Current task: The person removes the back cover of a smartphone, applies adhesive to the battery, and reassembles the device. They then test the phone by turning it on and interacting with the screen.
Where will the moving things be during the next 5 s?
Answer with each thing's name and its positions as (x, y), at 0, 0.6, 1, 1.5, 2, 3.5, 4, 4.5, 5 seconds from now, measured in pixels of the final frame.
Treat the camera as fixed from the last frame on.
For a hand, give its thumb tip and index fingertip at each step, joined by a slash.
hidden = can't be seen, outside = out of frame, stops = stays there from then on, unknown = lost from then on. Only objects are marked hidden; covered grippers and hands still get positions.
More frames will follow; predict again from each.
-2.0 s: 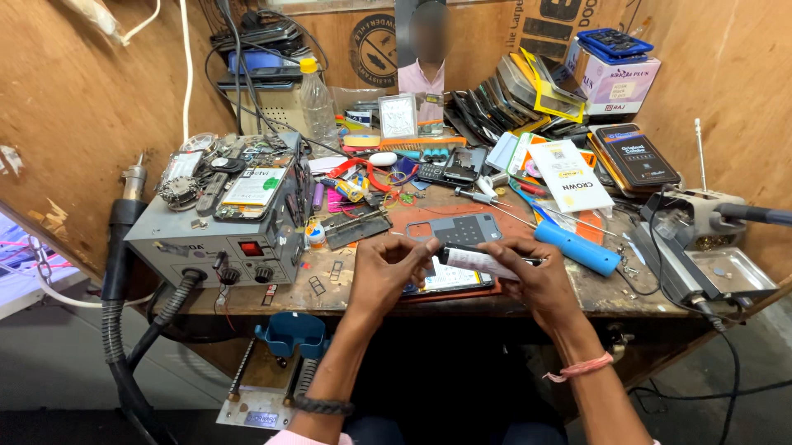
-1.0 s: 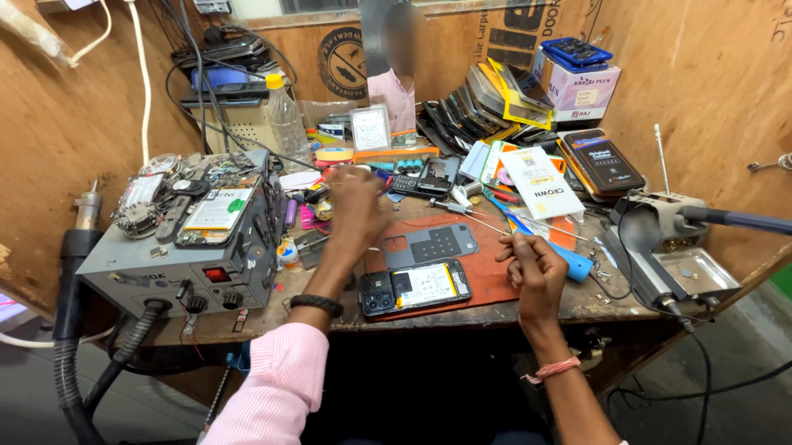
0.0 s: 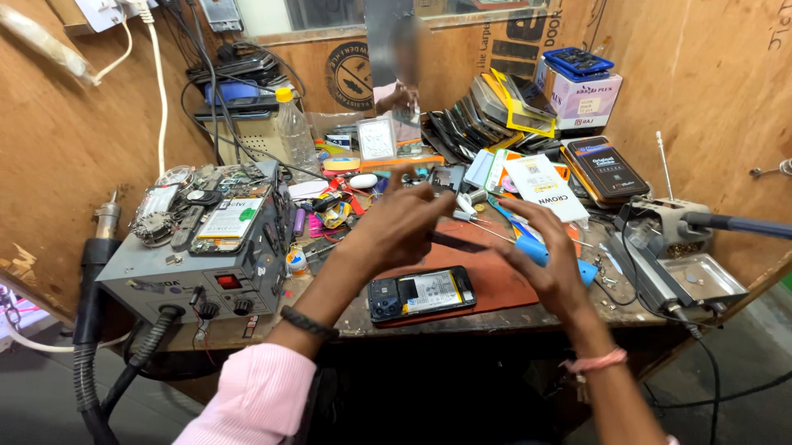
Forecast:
dark blue phone back cover: (455, 242) (448, 242) (433, 261) (443, 212) (464, 220) (413, 286) stops
left hand: (424, 230)/(448, 210) (442, 251)/(479, 224) (361, 297)/(352, 239) (422, 301)/(414, 279) (458, 298)/(444, 268) (383, 322)/(373, 272) (382, 322)/(375, 277) (377, 318)/(376, 283) (379, 328)/(378, 292)
right hand: (499, 249)/(504, 208) (481, 289)/(471, 261) (463, 296)/(456, 251) (460, 255)/(458, 226) (470, 261)/(468, 228) (447, 313)/(430, 265) (449, 315)/(430, 265) (429, 303)/(432, 266) (434, 312)/(429, 278)

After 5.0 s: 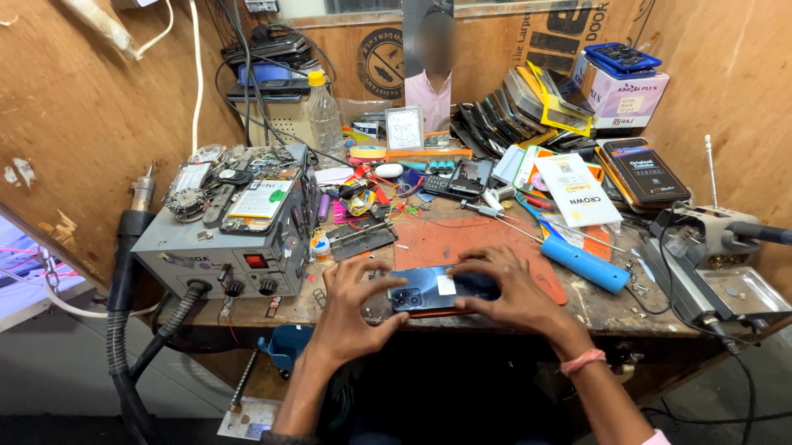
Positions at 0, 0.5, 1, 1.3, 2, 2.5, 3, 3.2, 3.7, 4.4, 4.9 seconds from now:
dark blue phone back cover: (441, 287) (441, 286) (441, 285) (439, 285) (444, 279) (464, 261) (467, 264) (467, 265) (473, 262) (480, 275) (481, 268)
smartphone: (441, 290) (441, 290) (441, 288) (439, 289) (444, 280) (464, 261) (466, 264) (467, 265) (472, 262) (479, 275) (479, 268)
left hand: (401, 321)/(402, 285) (407, 313)/(404, 291) (431, 303)/(421, 265) (422, 292)/(417, 271) (413, 281)/(407, 255) (443, 227)/(437, 207) (432, 216)/(440, 205) (433, 215)/(442, 207) (463, 243)/(463, 240) (464, 252)/(470, 252) (474, 257)/(472, 253)
right hand: (457, 308)/(453, 274) (456, 312)/(453, 278) (459, 312)/(462, 259) (456, 309)/(460, 270) (459, 301)/(470, 264) (465, 281)/(462, 268) (473, 276)/(463, 263) (479, 269)/(462, 267) (486, 264)/(466, 264) (493, 258)/(474, 259) (497, 251)/(480, 255)

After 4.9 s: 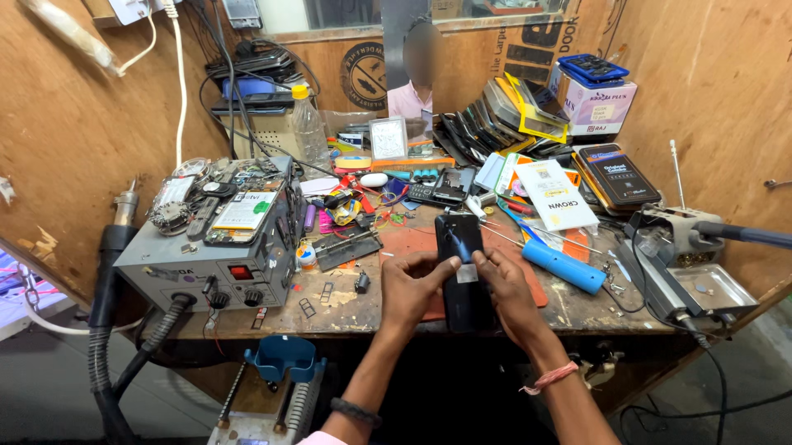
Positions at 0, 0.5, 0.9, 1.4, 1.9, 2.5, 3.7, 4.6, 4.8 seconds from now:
dark blue phone back cover: (464, 272) hidden hidden hidden (476, 258) (468, 265) (482, 260) stops
smartphone: (463, 272) (511, 258) (504, 260) (494, 266) (472, 258) (468, 265) (482, 260) stops
left hand: (456, 261)/(455, 258) (476, 250)/(480, 250) (487, 251)/(485, 245) (432, 226)/(426, 233) (465, 271)/(461, 257) (453, 253)/(460, 261) (461, 275)/(461, 287) (461, 274)/(457, 295) (466, 279)/(458, 302)
right hand: (478, 255)/(463, 259) (530, 241)/(476, 239) (521, 245)/(477, 247) (502, 256)/(460, 246) (485, 246)/(473, 256) (481, 248)/(467, 251) (484, 251)/(482, 252) (488, 248)/(482, 245) (488, 248)/(483, 246)

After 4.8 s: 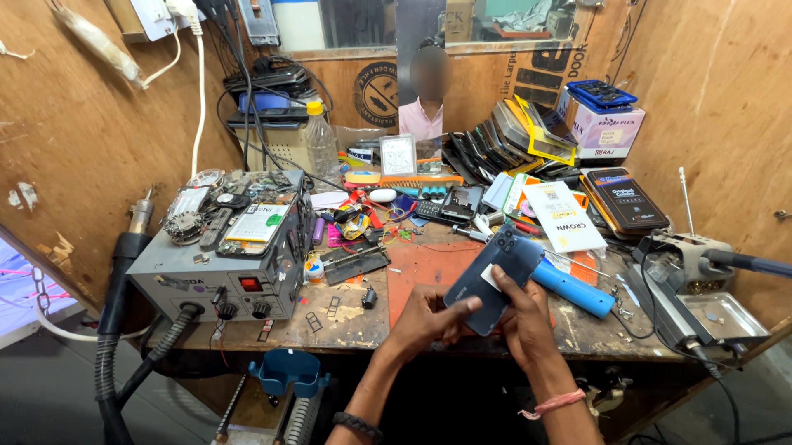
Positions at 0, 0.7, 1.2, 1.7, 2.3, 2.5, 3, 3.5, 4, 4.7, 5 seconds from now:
dark blue phone back cover: (494, 279) (502, 271) (491, 281) (492, 282) (489, 282) (488, 284) (484, 285) (484, 288) (485, 297) stops
smartphone: (494, 279) (502, 271) (491, 281) (492, 282) (489, 282) (488, 284) (484, 285) (484, 288) (485, 297) stops
left hand: (476, 302)/(468, 324) (469, 299)/(470, 306) (474, 299)/(473, 307) (464, 280)/(473, 301) (461, 279)/(472, 300) (463, 280)/(470, 304) (466, 278)/(466, 304) (469, 284)/(465, 310) (479, 298)/(470, 316) (477, 299)/(459, 318) (475, 294)/(474, 310)
right hand: (499, 271)/(494, 268) (501, 275)/(500, 266) (486, 285)/(488, 276) (487, 283)/(485, 272) (488, 279)/(483, 275) (488, 278)/(482, 276) (488, 274)/(480, 283) (508, 265)/(483, 272) (514, 265)/(494, 267) (521, 263)/(501, 263) (523, 264)/(505, 263)

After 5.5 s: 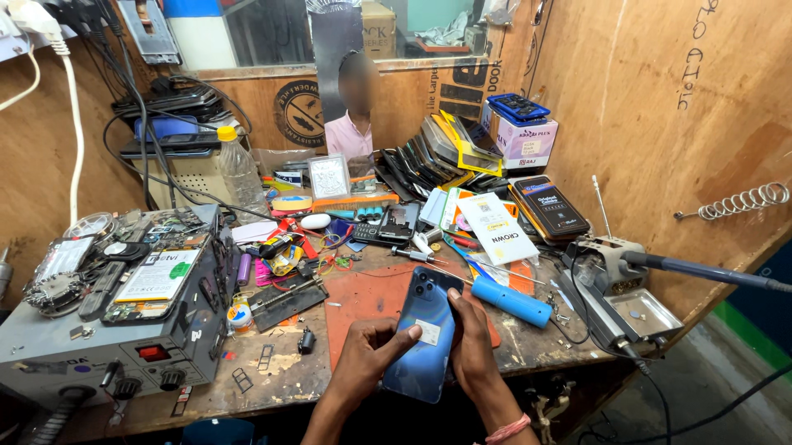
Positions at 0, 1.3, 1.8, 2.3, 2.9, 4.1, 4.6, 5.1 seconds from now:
dark blue phone back cover: (424, 334) (423, 327) (406, 313) (403, 315) (410, 313) (410, 314) (414, 317) (417, 324)
smartphone: (424, 334) (423, 327) (406, 313) (403, 315) (410, 313) (410, 314) (414, 317) (417, 324)
left hand: (416, 330)/(413, 352) (411, 326)/(406, 351) (394, 315)/(407, 324) (392, 314)/(406, 322) (398, 319)/(411, 323) (399, 320)/(410, 321) (406, 325)/(402, 344) (409, 327)/(403, 350)
right hand: (457, 292)/(436, 296) (459, 293)/(457, 263) (479, 301)/(461, 286) (468, 390)/(456, 348) (448, 321)/(436, 314) (430, 319)/(442, 294) (436, 292)/(433, 290) (444, 291)/(430, 304)

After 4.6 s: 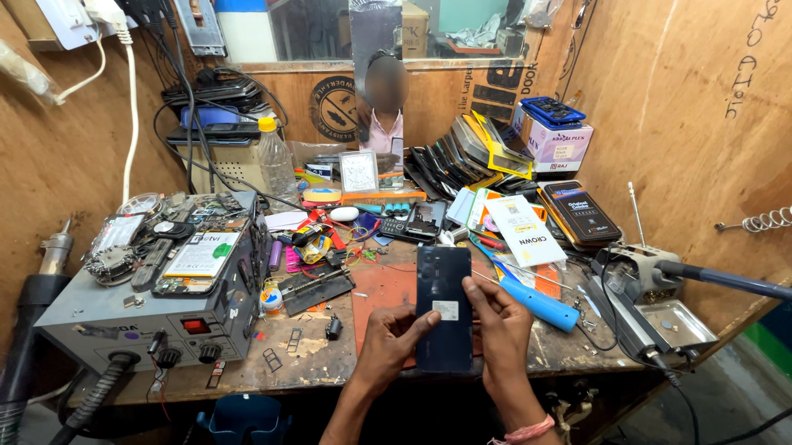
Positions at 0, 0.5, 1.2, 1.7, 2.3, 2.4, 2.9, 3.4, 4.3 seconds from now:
dark blue phone back cover: (444, 309) (448, 315) (451, 319) (450, 317) (456, 312) (459, 311) (468, 307) (456, 315) (454, 300)
smartphone: (444, 309) (448, 315) (451, 319) (450, 317) (456, 312) (459, 311) (468, 307) (456, 315) (454, 300)
left hand: (437, 316)/(431, 334) (440, 317)/(432, 340) (432, 312)/(438, 322) (436, 313)/(433, 290) (428, 313)/(424, 284) (412, 306)/(413, 276) (408, 348)/(416, 345) (438, 316)/(442, 312) (439, 315)/(444, 306)
right hand: (469, 286)/(464, 284) (476, 285)/(461, 297) (469, 297)/(456, 296) (458, 306)/(448, 302) (464, 301)/(455, 292) (467, 300)/(458, 290) (477, 297)/(469, 288) (463, 306)/(457, 299) (469, 298)/(462, 294)

